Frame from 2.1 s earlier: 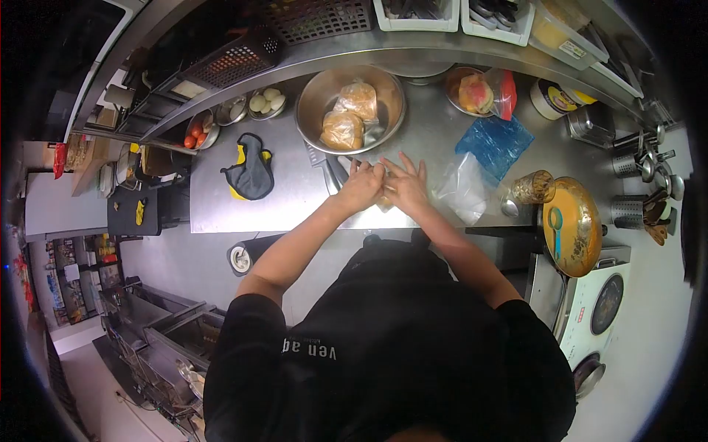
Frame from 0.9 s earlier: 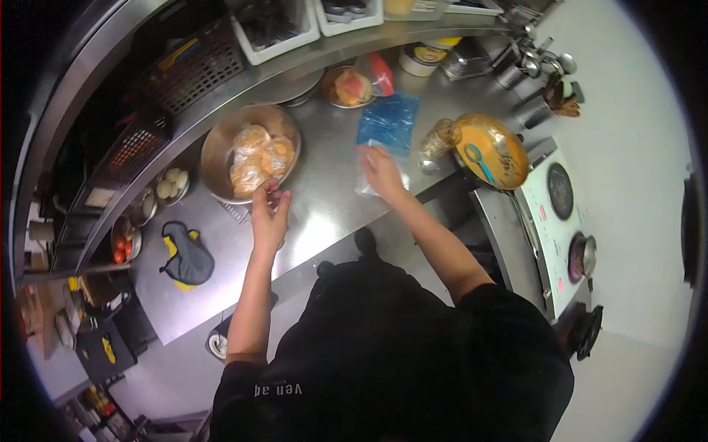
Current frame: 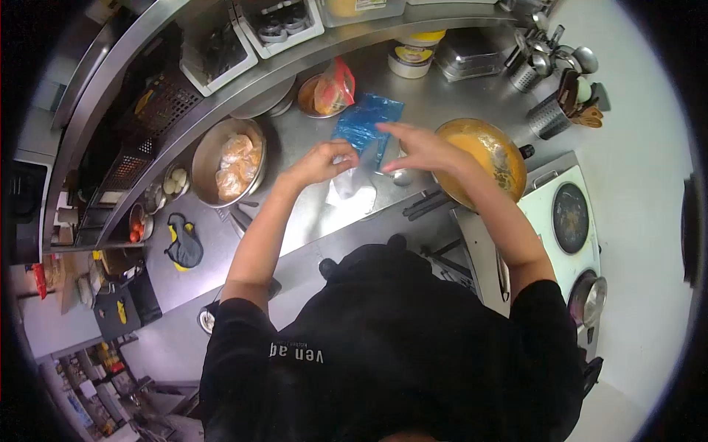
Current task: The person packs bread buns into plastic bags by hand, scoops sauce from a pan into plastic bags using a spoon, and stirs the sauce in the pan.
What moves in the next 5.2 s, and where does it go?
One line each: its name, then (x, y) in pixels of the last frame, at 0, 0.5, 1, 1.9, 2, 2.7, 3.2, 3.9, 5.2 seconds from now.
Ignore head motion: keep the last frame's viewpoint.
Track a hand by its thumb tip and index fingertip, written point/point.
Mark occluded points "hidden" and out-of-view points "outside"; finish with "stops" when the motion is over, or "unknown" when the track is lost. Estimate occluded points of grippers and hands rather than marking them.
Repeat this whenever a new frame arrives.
clear plastic bag: (365, 164) (381, 170) (364, 160) (376, 183) (380, 177) (409, 141) (415, 140) (413, 141) (412, 147)
left hand: (354, 166)/(357, 157) (327, 165)/(329, 165) (308, 145)/(306, 141) (353, 164)/(353, 164) (359, 176)/(355, 168) (391, 133)/(396, 131) (411, 146)/(409, 131) (410, 129)/(411, 125) (406, 159)/(402, 155)
right hand: (385, 157)/(382, 136) (380, 133)/(381, 134) (419, 149)/(415, 149) (397, 178)/(399, 176) (400, 172)/(401, 161) (434, 144)/(434, 134) (433, 146)/(435, 134) (433, 134)/(436, 133) (431, 156)/(432, 156)

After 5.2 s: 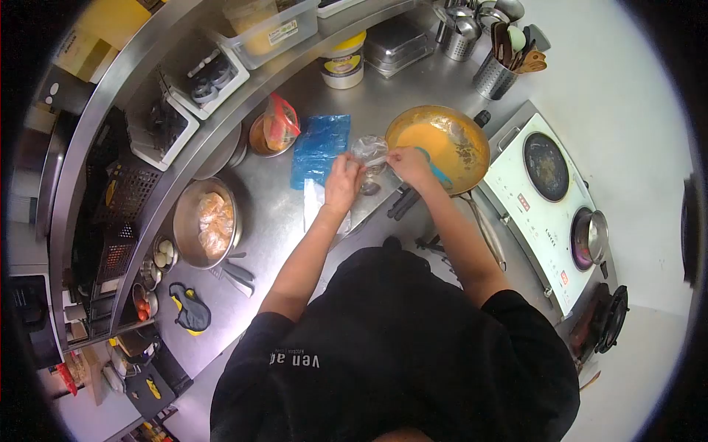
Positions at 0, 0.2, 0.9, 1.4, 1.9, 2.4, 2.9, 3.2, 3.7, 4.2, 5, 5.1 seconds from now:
blue plastic scoop: (434, 169) (434, 169) (425, 161) (444, 122) (442, 124) (437, 129) (415, 165) (417, 159) (428, 148) (430, 142) (371, 148) (372, 148)
left hand: (363, 170)/(359, 167) (366, 183)/(362, 177) (381, 148)/(372, 139) (410, 194)/(397, 197) (432, 203)/(415, 210) (489, 213)/(488, 218) (489, 214)/(486, 218) (487, 217)/(479, 225) (472, 219)/(463, 226) (374, 167)/(351, 148) (383, 167)/(344, 137) (383, 168)/(344, 138)
right hand: (388, 158)/(389, 157) (392, 161)/(393, 160) (436, 167)/(439, 164) (455, 133)/(456, 130) (453, 140)/(452, 133) (450, 142)/(447, 139) (430, 170)/(422, 168) (433, 163)/(424, 164) (441, 157)/(433, 155) (446, 150)/(437, 147) (404, 162)/(391, 149) (403, 162)/(390, 150)

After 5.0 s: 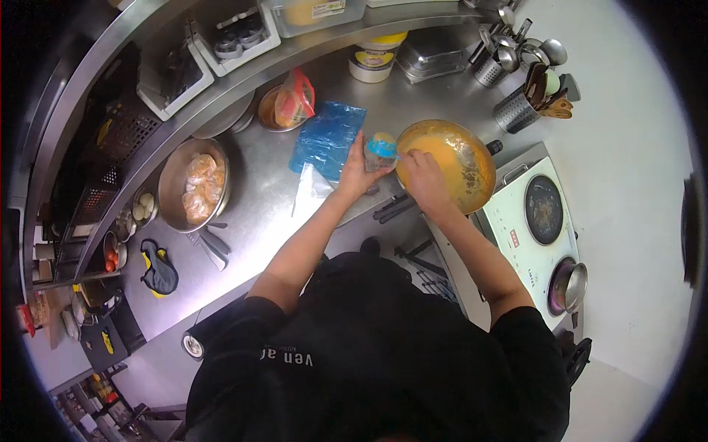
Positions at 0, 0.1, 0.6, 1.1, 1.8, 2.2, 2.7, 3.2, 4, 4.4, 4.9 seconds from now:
blue plastic scoop: (384, 149) (385, 149) (460, 154) (424, 179) (401, 139) (400, 141) (436, 155) (428, 144) (397, 145) (436, 143) (390, 151)
left hand: (390, 172)/(358, 131) (389, 172)/(358, 132) (391, 173)/(360, 131) (391, 172)/(359, 132) (391, 174)/(359, 130) (391, 173)/(359, 131) (389, 173)/(359, 132) (388, 174)/(356, 132) (387, 178)/(357, 134) (350, 145)/(342, 142) (357, 152)/(360, 159)
right hand: (413, 172)/(404, 156) (412, 172)/(403, 156) (468, 168)/(468, 167) (430, 190)/(430, 184) (423, 168)/(417, 152) (421, 166)/(415, 151) (447, 163)/(443, 154) (441, 159)/(435, 151) (418, 163)/(413, 149) (446, 161)/(440, 151) (411, 179)/(401, 161)

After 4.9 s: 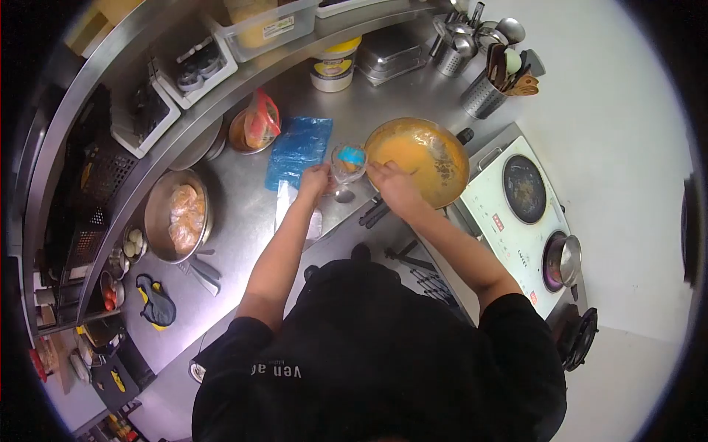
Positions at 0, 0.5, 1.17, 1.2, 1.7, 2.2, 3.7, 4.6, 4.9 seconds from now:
clear plastic bag: (348, 164) (349, 162) (348, 162) (348, 161) (350, 159) (346, 148) (324, 124) (311, 104) (323, 107)
blue plastic scoop: (354, 157) (423, 154) (419, 159) (418, 162) (394, 169) (404, 180) stops
left hand: (327, 162)/(332, 168) (329, 163)/(330, 163) (327, 162)/(329, 162) (327, 162)/(329, 162) (330, 150)/(329, 149) (325, 129)/(325, 130) (321, 143)/(261, 79) (357, 119)/(346, 137) (358, 121)/(344, 156)
right hand: (381, 181)/(368, 164) (433, 164)/(426, 153) (428, 171)/(424, 162) (427, 173)/(424, 164) (399, 174)/(393, 162) (364, 146)/(363, 136) (298, 74)/(305, 65) outside outside

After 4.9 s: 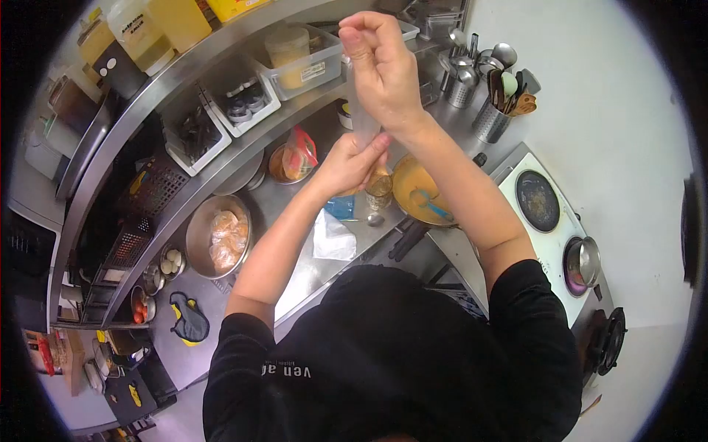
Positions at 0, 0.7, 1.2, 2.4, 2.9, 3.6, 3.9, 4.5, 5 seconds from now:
clear plastic bag: (364, 124) (360, 163) (330, 182) (350, 181) (319, 212) (293, 257) (286, 256) (294, 266) (289, 257)
left hand: (386, 137)/(378, 165) (344, 172)/(354, 194) (325, 166)/(340, 163) (346, 175)/(353, 174) (311, 213)/(313, 212) (294, 260)/(275, 251) (288, 262)/(272, 260) (293, 267)/(282, 265) (283, 258)/(280, 250)
right hand: (343, 34)/(352, 27) (344, 154)/(319, 136) (319, 161)/(281, 148) (352, 209)/(345, 222) (323, 221)/(323, 224) (291, 258)/(288, 256) (293, 265)/(281, 260) (299, 269)/(296, 266) (296, 255)/(293, 255)

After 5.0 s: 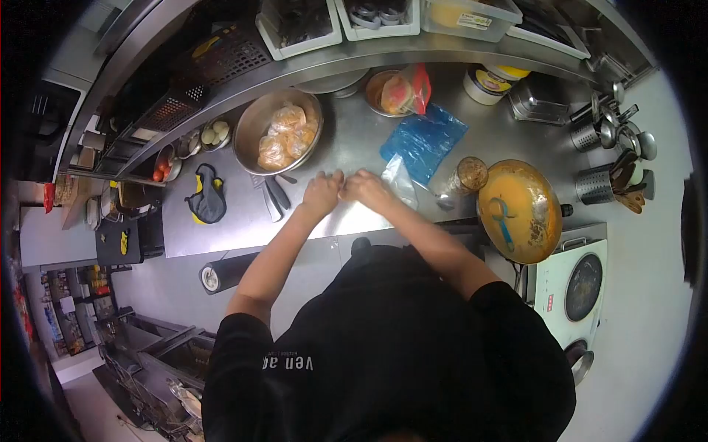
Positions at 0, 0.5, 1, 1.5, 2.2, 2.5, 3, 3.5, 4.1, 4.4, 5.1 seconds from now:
clear plastic bag: (342, 189) (335, 161) stops
clear plastic bag: hidden (391, 188) (393, 191) (391, 188) (386, 166) (392, 147) (422, 159) (440, 169) (406, 196) (403, 192) (426, 180)
left hand: (336, 189)/(337, 180) (372, 211)/(369, 196) (387, 192)/(387, 195) (382, 208)/(370, 202) (402, 215)/(412, 196) (394, 215)/(397, 186) (400, 190)/(408, 179) (383, 170)/(390, 172) (398, 180)/(400, 179) (388, 181)/(390, 183) (404, 178)/(408, 163)
right hand: (351, 193)/(348, 191) (403, 203)/(402, 202) (391, 189)/(394, 187) (397, 165)/(401, 164) (382, 145)/(385, 141) (406, 99)/(407, 99) (449, 99)/(449, 106) (492, 119)/(488, 127) (407, 182)/(410, 178) (400, 195)/(413, 194) (443, 183)/(447, 176)

